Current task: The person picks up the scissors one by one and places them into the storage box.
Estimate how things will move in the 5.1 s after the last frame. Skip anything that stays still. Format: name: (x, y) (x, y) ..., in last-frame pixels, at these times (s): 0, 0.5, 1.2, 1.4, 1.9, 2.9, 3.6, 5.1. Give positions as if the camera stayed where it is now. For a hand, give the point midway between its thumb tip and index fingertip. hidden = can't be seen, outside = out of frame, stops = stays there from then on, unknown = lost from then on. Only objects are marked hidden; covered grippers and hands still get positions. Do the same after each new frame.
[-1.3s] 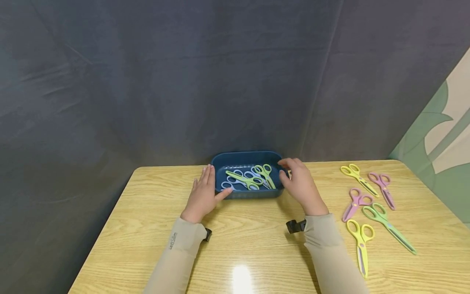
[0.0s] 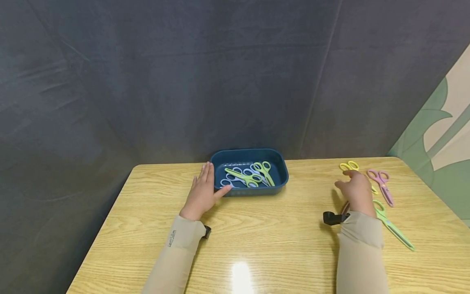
pink scissors: (346, 207) (346, 207) (347, 205) (344, 200) (346, 201) (339, 194) (338, 191) (331, 183)
right hand: (346, 177) (354, 187) (357, 190) (354, 194) (350, 192) (351, 182) (351, 179) (348, 171)

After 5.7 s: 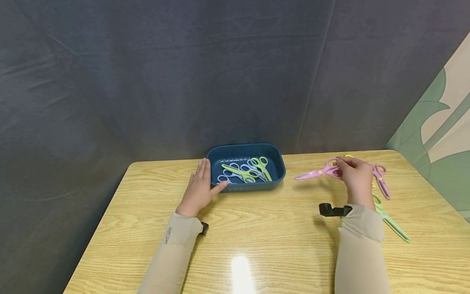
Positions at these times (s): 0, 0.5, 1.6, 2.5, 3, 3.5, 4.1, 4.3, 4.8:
pink scissors: (321, 172) (314, 167) (293, 161) (271, 160) (258, 162) (247, 163) (238, 166) (236, 169) (237, 172)
right hand: (343, 159) (337, 156) (316, 153) (292, 156) (281, 158) (267, 157) (256, 159) (255, 160) (255, 163)

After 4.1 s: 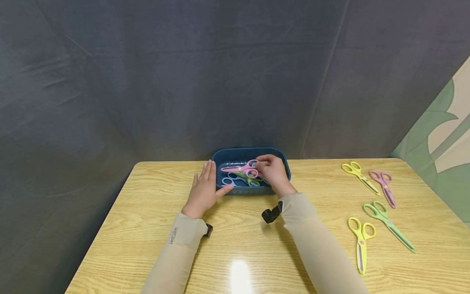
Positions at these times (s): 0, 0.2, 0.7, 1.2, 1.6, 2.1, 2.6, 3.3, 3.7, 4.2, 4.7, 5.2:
pink scissors: (242, 169) (241, 172) (241, 174) (239, 176) (237, 177) (236, 178) stops
right hand: (261, 162) (260, 163) (259, 166) (258, 170) (256, 174) (255, 177) (253, 179) (253, 179) (253, 178) (254, 175) stops

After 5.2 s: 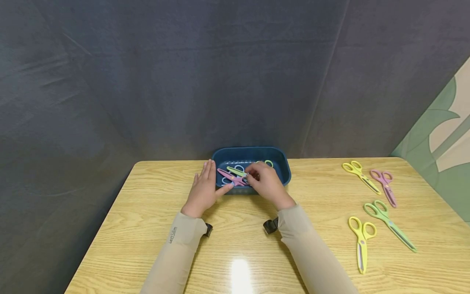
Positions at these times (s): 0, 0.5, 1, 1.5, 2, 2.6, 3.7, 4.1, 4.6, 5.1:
mint green scissors: (389, 222) (389, 222) (389, 222) (389, 222) (389, 222) (389, 222) (389, 222) (389, 222) (409, 235) (404, 230)
right hand: (251, 175) (261, 173) (273, 174) (290, 173) (303, 175) (333, 177) (373, 196) (376, 199) (377, 204) (376, 203)

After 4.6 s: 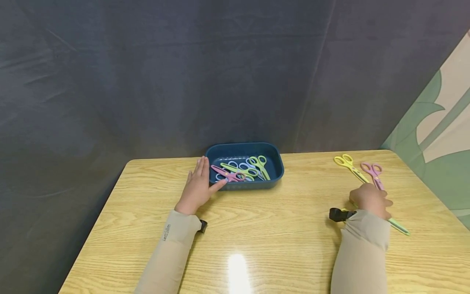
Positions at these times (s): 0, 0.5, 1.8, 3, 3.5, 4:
mint green scissors: (392, 222) (388, 218) (394, 220) (357, 170) (344, 161) (337, 155)
right hand: (367, 196) (366, 196) (366, 189) (361, 157) (353, 149) (348, 145)

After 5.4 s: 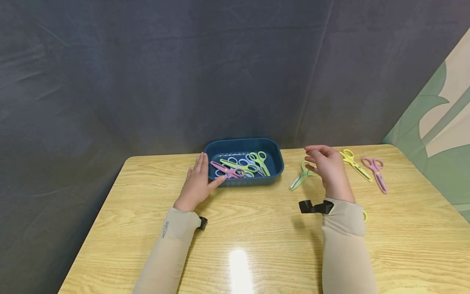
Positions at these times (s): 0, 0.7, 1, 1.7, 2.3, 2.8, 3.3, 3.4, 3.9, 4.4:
mint green scissors: (303, 176) (303, 176) (302, 177) (307, 174) (305, 173) (306, 172) (309, 167) (309, 166) (309, 162) (309, 153)
right hand: (313, 149) (309, 174) (307, 180) (309, 184) (313, 180) (315, 181) (317, 171) (318, 171) (321, 165) (322, 156)

